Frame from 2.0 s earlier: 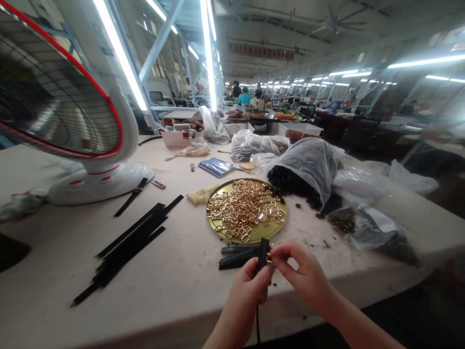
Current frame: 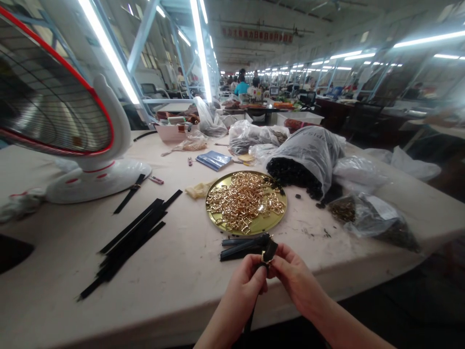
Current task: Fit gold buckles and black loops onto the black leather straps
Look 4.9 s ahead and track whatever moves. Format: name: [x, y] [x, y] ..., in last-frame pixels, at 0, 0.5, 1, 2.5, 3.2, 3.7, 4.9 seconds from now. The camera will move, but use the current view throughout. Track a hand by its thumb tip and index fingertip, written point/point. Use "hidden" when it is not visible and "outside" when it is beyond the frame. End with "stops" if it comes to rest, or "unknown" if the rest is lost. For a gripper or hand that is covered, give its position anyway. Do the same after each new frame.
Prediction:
black leather strap: [260, 276] [258, 265] [257, 265] [271, 264] [271, 265] [270, 260] [276, 261]
gold buckle: [265, 258] [263, 250] [263, 250] [272, 252] [271, 260] [269, 256] [272, 264]
left hand: [269, 267]/[271, 266] [269, 260]/[269, 259] [268, 256]/[265, 257] [271, 255]/[273, 265] [279, 267]/[269, 275] [275, 263]/[272, 271] [280, 268]/[274, 279]
right hand: [270, 257]/[271, 257] [267, 252]/[263, 251] [266, 250]/[264, 250] [275, 247]/[278, 253] [281, 265]/[276, 265] [274, 254]/[279, 261] [280, 259]/[278, 265]

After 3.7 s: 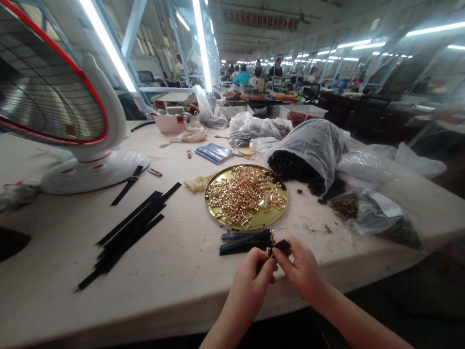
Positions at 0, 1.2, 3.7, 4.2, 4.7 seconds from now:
gold buckle: [270, 252] [273, 261] hidden hidden [269, 246]
right hand: [275, 250]/[280, 257] [281, 256]/[279, 262] [276, 256]/[277, 244] unknown

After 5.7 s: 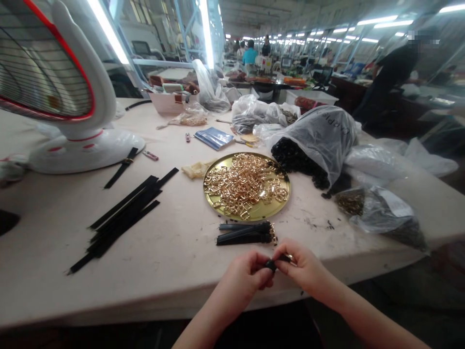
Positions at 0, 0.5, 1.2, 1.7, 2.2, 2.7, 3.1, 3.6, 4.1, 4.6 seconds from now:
black leather strap: [272, 265] [273, 278] [253, 230] hidden hidden hidden hidden hidden hidden hidden
gold buckle: [286, 258] [288, 271] hidden hidden hidden hidden hidden hidden hidden hidden
black leather strap: hidden hidden hidden [129, 197] [297, 296] [304, 288] [292, 253] [290, 252] [284, 251] [286, 251]
small black loop: hidden hidden hidden hidden hidden hidden [312, 178] [308, 177] [301, 224] [300, 229]
left hand: [271, 274]/[275, 270] [273, 289]/[277, 284] [251, 230]/[252, 229] [145, 204]/[142, 207] [292, 270]/[284, 272] [299, 260]/[295, 260] [287, 235]/[282, 236] [289, 235]/[284, 237] [288, 261]/[285, 259] [287, 263]/[287, 258]
right hand: [276, 264]/[275, 263] [284, 279]/[278, 274] [260, 230]/[256, 228] [264, 232]/[261, 221] [286, 230]/[290, 238] [286, 229]/[291, 238] [311, 182]/[309, 178] [308, 180]/[310, 182] [306, 222]/[298, 219] [302, 227]/[298, 228]

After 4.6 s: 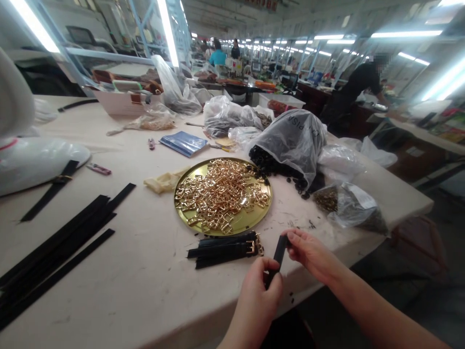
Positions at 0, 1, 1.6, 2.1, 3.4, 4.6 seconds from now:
black leather strap: [275, 264] [266, 259] [236, 235] [233, 233] [251, 262] [258, 269]
small black loop: [286, 238] [268, 256] hidden hidden hidden hidden
gold buckle: hidden hidden [259, 196] [260, 197] [261, 254] [255, 260]
left hand: [277, 276]/[276, 271] [270, 263]/[262, 242] [240, 229]/[243, 240] [240, 221]/[242, 230] [253, 264]/[256, 273] [260, 273]/[259, 287]
right hand: [288, 235]/[284, 236] [271, 257]/[268, 255] [261, 196]/[262, 195] [260, 194]/[259, 198] [265, 251]/[265, 254] [262, 259]/[259, 268]

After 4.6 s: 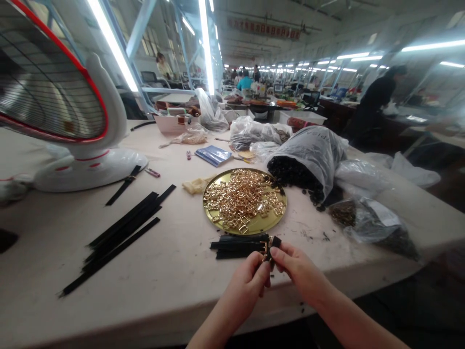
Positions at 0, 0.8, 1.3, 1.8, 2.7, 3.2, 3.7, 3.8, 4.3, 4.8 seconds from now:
black leather strap: [269, 260] [269, 263] [259, 233] [256, 230] [262, 249] [259, 242] [260, 243] [259, 243] [266, 258] [272, 284]
gold buckle: [267, 252] [266, 258] [261, 235] [262, 239] [264, 249] [263, 244] [263, 248] [263, 248] [263, 252] [274, 269]
left hand: [270, 263]/[269, 275] [271, 264]/[266, 277] [263, 232]/[263, 241] [261, 228]/[260, 235] [264, 252]/[263, 258] [262, 247]/[264, 253] [263, 245]/[264, 253] [263, 244]/[265, 251] [266, 260]/[260, 239] [270, 279]/[267, 271]
right hand: [272, 251]/[269, 259] [279, 264]/[272, 263] [281, 202]/[277, 203] unknown

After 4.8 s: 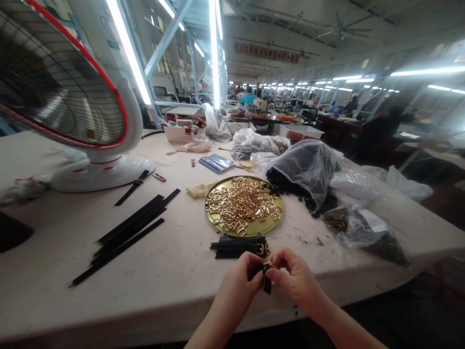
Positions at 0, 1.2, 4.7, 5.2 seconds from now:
black leather strap: [266, 276] [264, 261] hidden hidden
gold buckle: [268, 264] [276, 255] hidden hidden
black leather strap: [121, 250] [121, 250] [121, 250] [137, 259]
right hand: [269, 272]/[276, 270] [267, 260]/[267, 259] [84, 345]/[82, 306] [247, 278]/[239, 272]

